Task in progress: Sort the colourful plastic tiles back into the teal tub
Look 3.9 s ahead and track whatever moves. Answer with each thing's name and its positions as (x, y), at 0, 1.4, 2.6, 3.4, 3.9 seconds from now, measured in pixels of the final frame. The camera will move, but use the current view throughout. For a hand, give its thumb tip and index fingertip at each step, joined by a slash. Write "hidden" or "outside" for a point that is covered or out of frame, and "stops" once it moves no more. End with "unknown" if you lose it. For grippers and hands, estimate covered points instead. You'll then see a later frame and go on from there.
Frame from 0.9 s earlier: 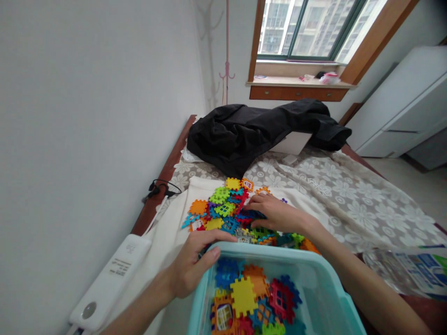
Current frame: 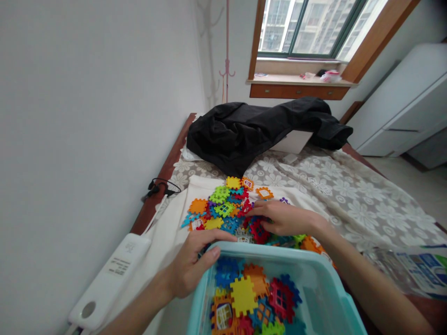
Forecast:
teal plastic tub: (274, 293) (273, 296) (270, 302) stops
red window tile: (258, 230) (249, 320) (249, 320) hidden hidden
left hand: (221, 250)/(235, 243) (218, 255)/(230, 245) (214, 266)/(230, 252) stops
right hand: (267, 225)/(244, 223) (264, 216)/(255, 208) (272, 236)/(264, 236) (247, 244)/(247, 232) (250, 236)/(246, 230)

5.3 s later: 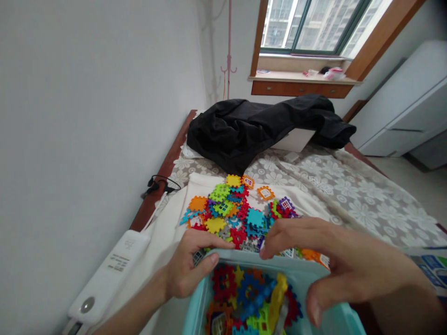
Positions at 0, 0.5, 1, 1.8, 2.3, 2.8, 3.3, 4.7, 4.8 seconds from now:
bunch of grey, yellow and blue tiles: (277, 302) (258, 320) (258, 320) (258, 320) (258, 320) (258, 320) (258, 320) hidden hidden
bunch of blue and red tiles: hidden (256, 216) (256, 219) (258, 211) (263, 214) (248, 223) (257, 221) (244, 315) (244, 315)
bunch of purple and pink tiles: (286, 206) (286, 206) (286, 206) (286, 206) (286, 206) (286, 206) (286, 206) (276, 210) (276, 210)
right hand: (297, 301)/(266, 254) (259, 225)/(257, 217) (261, 213)/(255, 213) (264, 219)/(256, 211) (266, 223)/(265, 216) (253, 235)/(248, 225) (260, 231)/(257, 221) (282, 221)/(272, 209) (282, 220)/(272, 210)

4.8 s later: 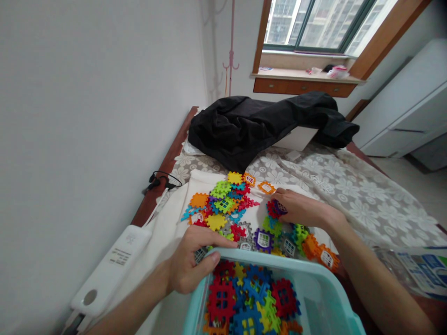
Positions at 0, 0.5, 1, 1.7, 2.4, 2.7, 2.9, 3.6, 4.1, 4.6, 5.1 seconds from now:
teal plastic tub: (271, 297) (271, 297) (270, 297) (271, 298) (272, 300) (271, 300) (271, 300) (245, 287) (272, 303) stops
bunch of purple and pink tiles: (277, 208) (276, 206) (271, 205) (282, 201) (289, 208) (283, 213) (283, 208) (280, 320) (293, 301) stops
right hand: (282, 218)/(273, 208) (276, 215)/(269, 203) (270, 215)/(264, 202) (280, 209)/(283, 202) (296, 216)/(287, 209) (290, 221)/(283, 211) (284, 215)/(282, 211) outside/(252, 305) (268, 252)/(244, 222) (258, 237)/(254, 225) (254, 236)/(247, 235)

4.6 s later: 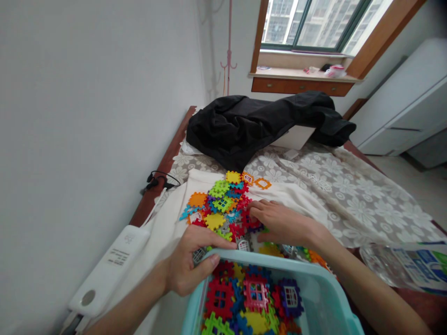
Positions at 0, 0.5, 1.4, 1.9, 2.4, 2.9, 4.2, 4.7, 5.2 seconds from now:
bunch of red tiles: (250, 220) (240, 229) (244, 230) (239, 231) (242, 225) (258, 209) (259, 218) (260, 217) (252, 217)
right hand: (256, 236)/(252, 224) (252, 234)/(245, 233) (254, 241)/(249, 230) (244, 242)/(241, 233) (250, 235)/(244, 226) (263, 218)/(261, 213) (264, 225)/(260, 218) (263, 226)/(262, 217) (261, 226)/(253, 217)

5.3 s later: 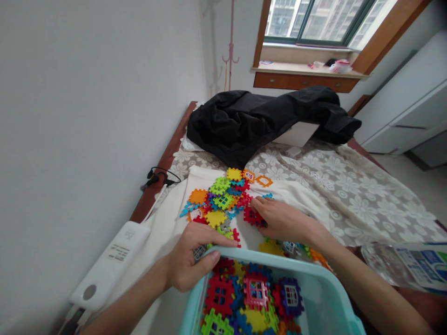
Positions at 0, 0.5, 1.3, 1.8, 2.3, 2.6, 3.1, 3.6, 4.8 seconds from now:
teal plastic tub: (269, 297) (257, 296) (267, 291) (262, 288) (263, 283) (263, 284) (263, 285) (263, 289) (264, 296)
bunch of red tiles: (254, 215) (284, 287) hidden hidden hidden hidden hidden hidden hidden
bunch of lime green and grey tiles: hidden hidden (304, 226) (282, 211) (283, 215) (286, 206) (309, 208) (214, 300) (214, 300)
bunch of orange, grey and yellow tiles: hidden hidden hidden hidden hidden hidden (308, 226) (307, 227) (273, 211)
left hand: (219, 257)/(238, 248) (220, 256)/(237, 248) (217, 261)/(234, 244) (216, 258)/(232, 242) (213, 253)/(232, 238) (213, 253)/(232, 238) (214, 254)/(232, 239) (214, 257)/(233, 241) (217, 257)/(235, 243)
right hand: (262, 224)/(255, 216) (287, 297)/(279, 281) (300, 254)/(302, 222) (277, 230)/(278, 194) (284, 222)/(280, 205) (291, 207)/(288, 200) (309, 213)/(307, 205) (302, 236)/(307, 224) (281, 223)/(271, 220)

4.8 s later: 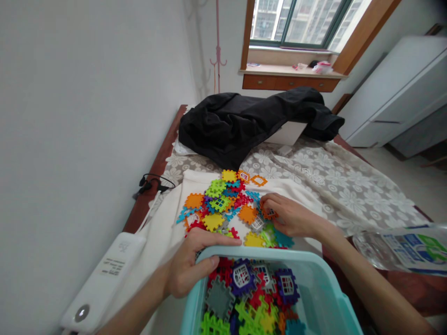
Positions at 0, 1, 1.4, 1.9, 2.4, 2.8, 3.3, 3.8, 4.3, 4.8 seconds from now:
bunch of orange, grey and yellow tiles: (269, 210) (247, 217) (249, 224) (252, 222) (251, 222) (270, 207) (255, 238) (256, 229) (259, 219) (264, 206)
left hand: (216, 261)/(234, 245) (217, 263)/(236, 245) (217, 263)/(236, 246) (217, 265)/(240, 245) (217, 263)/(239, 244) (214, 268)/(234, 249) (213, 277)/(236, 257) (213, 276)/(236, 256) (215, 274)/(237, 256) (217, 273)/(237, 255)
right hand: (277, 221)/(267, 219) (250, 227)/(243, 224) (250, 240)/(245, 230) (252, 236)/(246, 226) (250, 234)/(245, 222) (265, 220)/(266, 208) (256, 253)/(251, 238) (258, 244)/(251, 231) (258, 228)/(254, 218) (260, 212)/(260, 202)

